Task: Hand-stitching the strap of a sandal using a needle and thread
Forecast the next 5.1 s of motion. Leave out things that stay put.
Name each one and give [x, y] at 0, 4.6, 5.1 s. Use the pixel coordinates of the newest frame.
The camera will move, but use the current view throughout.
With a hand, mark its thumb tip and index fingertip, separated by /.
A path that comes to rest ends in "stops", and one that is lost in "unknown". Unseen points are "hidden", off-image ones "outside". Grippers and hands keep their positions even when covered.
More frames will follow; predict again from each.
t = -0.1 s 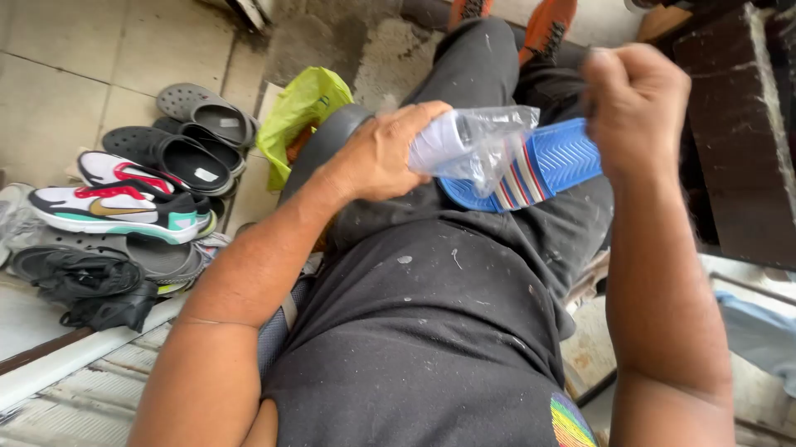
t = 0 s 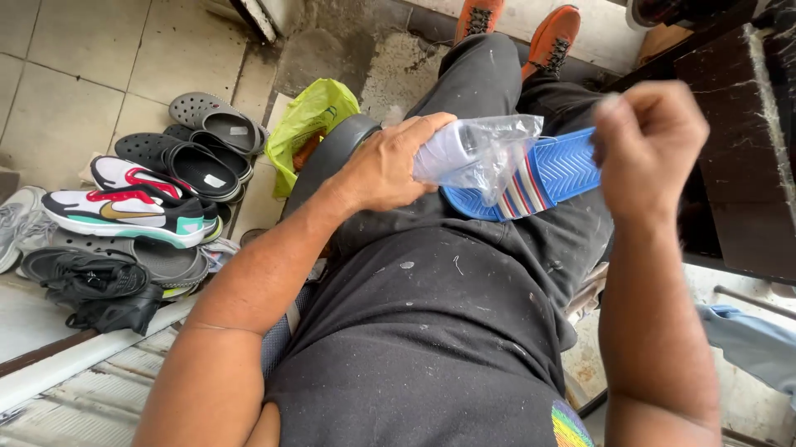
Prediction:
length of white thread: hidden [452, 116] [572, 63]
left hand: [433, 189]/[452, 117] [376, 57]/outside unknown

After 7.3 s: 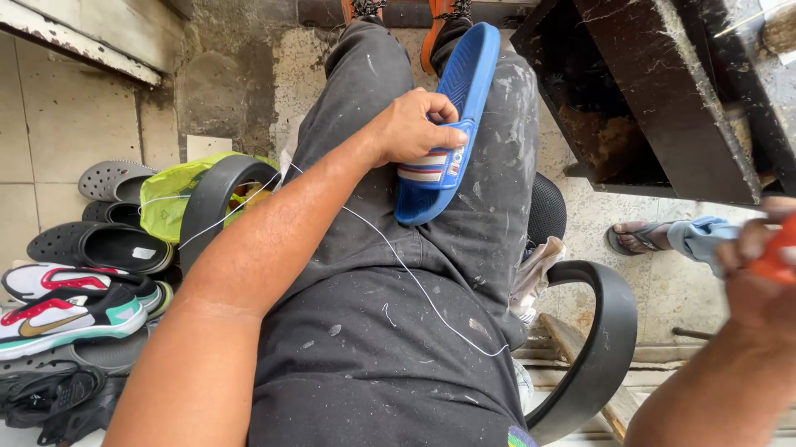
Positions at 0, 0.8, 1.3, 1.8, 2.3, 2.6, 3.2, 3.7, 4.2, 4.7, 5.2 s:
blue slide sandal with striped strap: [450, 124] [448, 116] [451, 116] [448, 128] [449, 127] [449, 129] [450, 128] [452, 129] [446, 121] [443, 109] [445, 102]
orange-handled stitching awl: hidden [571, 198] [582, 215] [590, 228] [590, 228] [588, 230] [586, 232] [582, 231] [545, 193] [529, 169] [527, 133]
left hand: [460, 142]/[452, 134] [451, 180]/[449, 137] [438, 185]/[444, 159] [433, 184]/[443, 162] [427, 183]/[443, 177] [428, 181]/[441, 177] [438, 186]/[443, 185] [446, 193]/[441, 132] [450, 148]/[441, 119] [450, 150]/[443, 114] [447, 147]/[451, 115]

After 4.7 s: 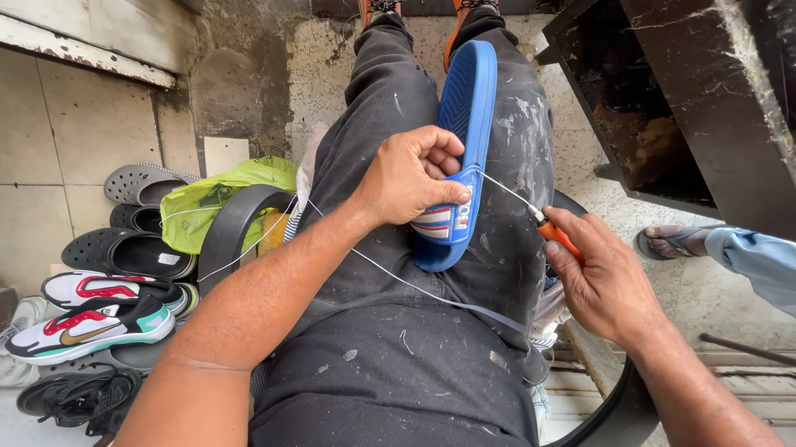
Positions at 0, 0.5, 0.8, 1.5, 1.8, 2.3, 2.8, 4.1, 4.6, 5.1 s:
blue slide sandal with striped strap: [460, 156] [464, 152] [466, 150] [464, 133] [464, 134] [468, 142] [506, 172] [495, 203] stops
orange-handled stitching awl: [552, 232] [555, 206] [550, 186] [535, 186] [532, 192] [529, 188] [561, 222] [574, 241] stops
length of white thread: [398, 278] [398, 278] [398, 278] [398, 278] [398, 278] [398, 278] [398, 278] [346, 329] [347, 284] [416, 302]
left hand: [467, 199]/[461, 158] [464, 196]/[470, 159] [456, 184]/[471, 160] [458, 184]/[468, 141] [455, 185]/[470, 141] [456, 184]/[469, 131] [427, 235]/[418, 185] [321, 403]/[324, 389] unknown
right hand: [551, 246]/[548, 210] [576, 239]/[557, 191] [586, 227]/[539, 173] [560, 205]/[502, 172] [552, 216]/[495, 180] [514, 201]/[493, 175] [558, 240]/[556, 208] [346, 415]/[339, 360] [442, 372]/[440, 366] [461, 351]/[482, 357]

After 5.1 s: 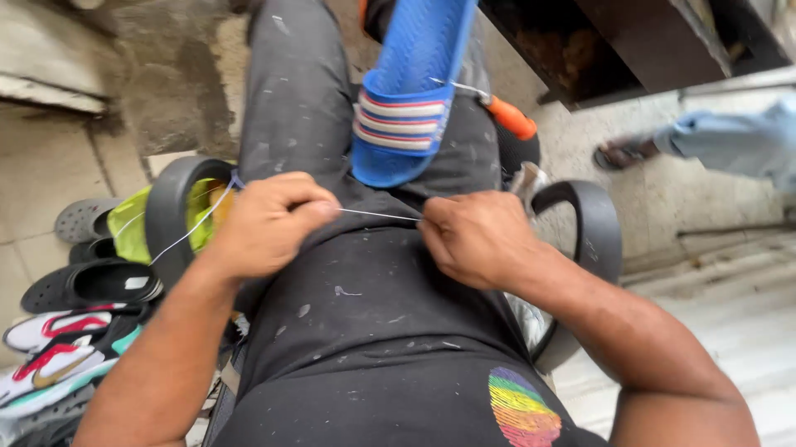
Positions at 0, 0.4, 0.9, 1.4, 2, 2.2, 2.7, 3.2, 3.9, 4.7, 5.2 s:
blue slide sandal with striped strap: [410, 77] [410, 77] [417, 73] [405, 73] [387, 76] [384, 80] [396, 80] [396, 78] [387, 76] [389, 75] [387, 68]
orange-handled stitching awl: [502, 112] [502, 112] [523, 126] [532, 106] [714, 135] [771, 144] [485, 251] [501, 73] [489, 130] [463, 92] [447, 93]
length of white thread: [377, 215] [307, 174] [382, 89] [373, 98] [458, 87] [280, 104] stops
left hand: [338, 208]/[344, 216] [370, 123]/[369, 128] [422, 117]/[417, 81] [417, 120]/[403, 97] [417, 132]/[382, 89] [374, 127]/[353, 52] [425, 127]/[409, 71] [400, 127]/[398, 80] [402, 118]/[386, 83] [378, 106]/[381, 58] [377, 108]/[390, 70]
right hand: [421, 229]/[445, 233] [423, 166]/[429, 145] [438, 93]/[445, 85] [428, 99]/[448, 88] [664, 130]/[734, 135] [703, 152]/[745, 137] [460, 257]/[464, 239] [472, 100]/[489, 77] [486, 140]/[475, 110] [504, 88]/[441, 68] [483, 78]/[425, 73]

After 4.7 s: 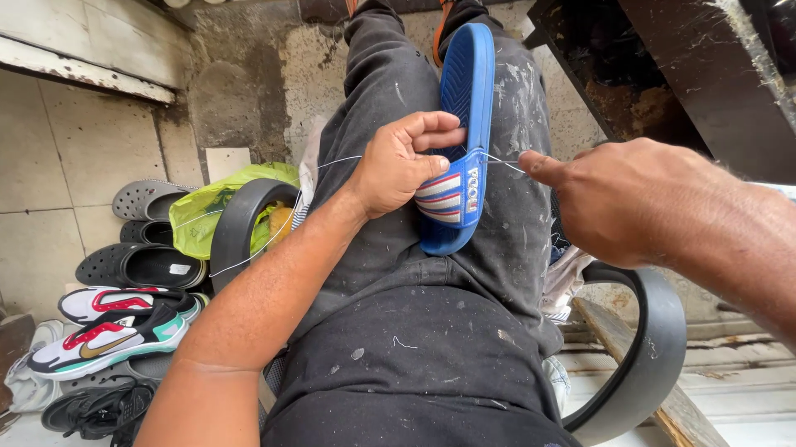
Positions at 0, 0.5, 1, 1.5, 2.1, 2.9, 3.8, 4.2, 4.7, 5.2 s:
blue slide sandal with striped strap: [461, 140] [459, 128] [460, 119] [459, 123] [482, 125] [490, 142] [498, 144] [486, 147] [481, 143] [477, 143]
orange-handled stitching awl: [537, 176] [520, 171] [515, 180] [512, 183] [543, 171] [548, 172] [679, 199] [491, 280] [490, 288] [490, 288]
length of white thread: [342, 160] [342, 160] [342, 160] [342, 160] [352, 124] [336, 181] [373, 168] [526, 171] [536, 192] [542, 171]
left hand: [446, 169]/[457, 123] [445, 172]/[463, 134] [446, 170]/[465, 132] [445, 172]/[467, 131] [446, 155]/[452, 109] [527, 183]/[488, 170] [513, 199]/[487, 172] [502, 191]/[485, 160] [498, 187]/[480, 157] [496, 184]/[481, 143]
right hand: [587, 195]/[519, 151] [564, 174]/[500, 148] [552, 188]/[486, 160] [535, 187]/[484, 164] [514, 171]/[525, 163] [516, 167]/[531, 172] [550, 170]/[601, 189] [488, 305]/[488, 250] [564, 209]/[598, 199] [586, 170]/[620, 150]

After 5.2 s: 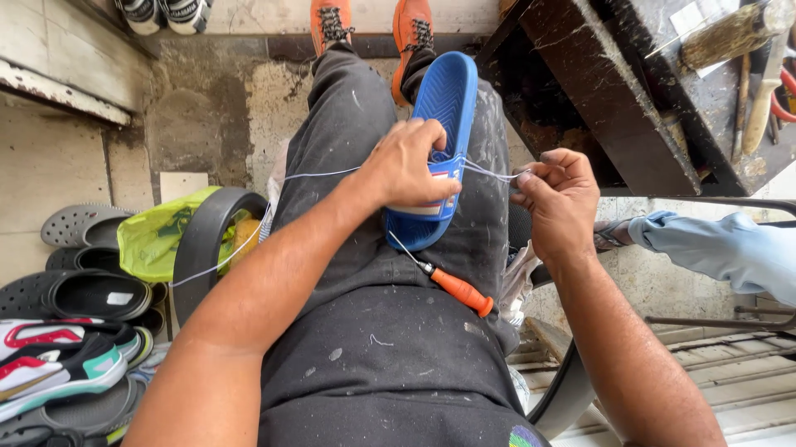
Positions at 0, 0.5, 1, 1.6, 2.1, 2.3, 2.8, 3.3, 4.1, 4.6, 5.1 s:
blue slide sandal with striped strap: [438, 149] [432, 147] [439, 153] [435, 153] [418, 151] [406, 155] [406, 155] [406, 155] [423, 155] stops
orange-handled stitching awl: [453, 286] [453, 286] [453, 286] [453, 286] [453, 286] [453, 286] [453, 286] [453, 286] [460, 289] [518, 246] [499, 231]
length of white thread: [491, 173] [504, 159] [482, 173] [493, 171] [484, 149] [474, 154] [423, 157] [417, 164] [463, 148] stops
left hand: [455, 185]/[440, 151] [498, 152]/[492, 160] [461, 197]/[463, 123] [460, 202]/[457, 125] [412, 180]/[396, 120] [361, 151]/[350, 126] [121, 143]/[93, 131] [118, 171]/[92, 158] [432, 184]/[422, 138] [427, 189]/[423, 149] [427, 191]/[423, 150]
right hand: [526, 175]/[549, 157] [516, 160]/[544, 139] [517, 193]/[516, 176] [532, 181]/[522, 178] [624, 168]/[606, 161] [681, 201]/[670, 204] [668, 163]/[635, 180] [620, 158]/[626, 192] [461, 308]/[461, 287] [509, 262]/[511, 228] [496, 241]/[489, 215]

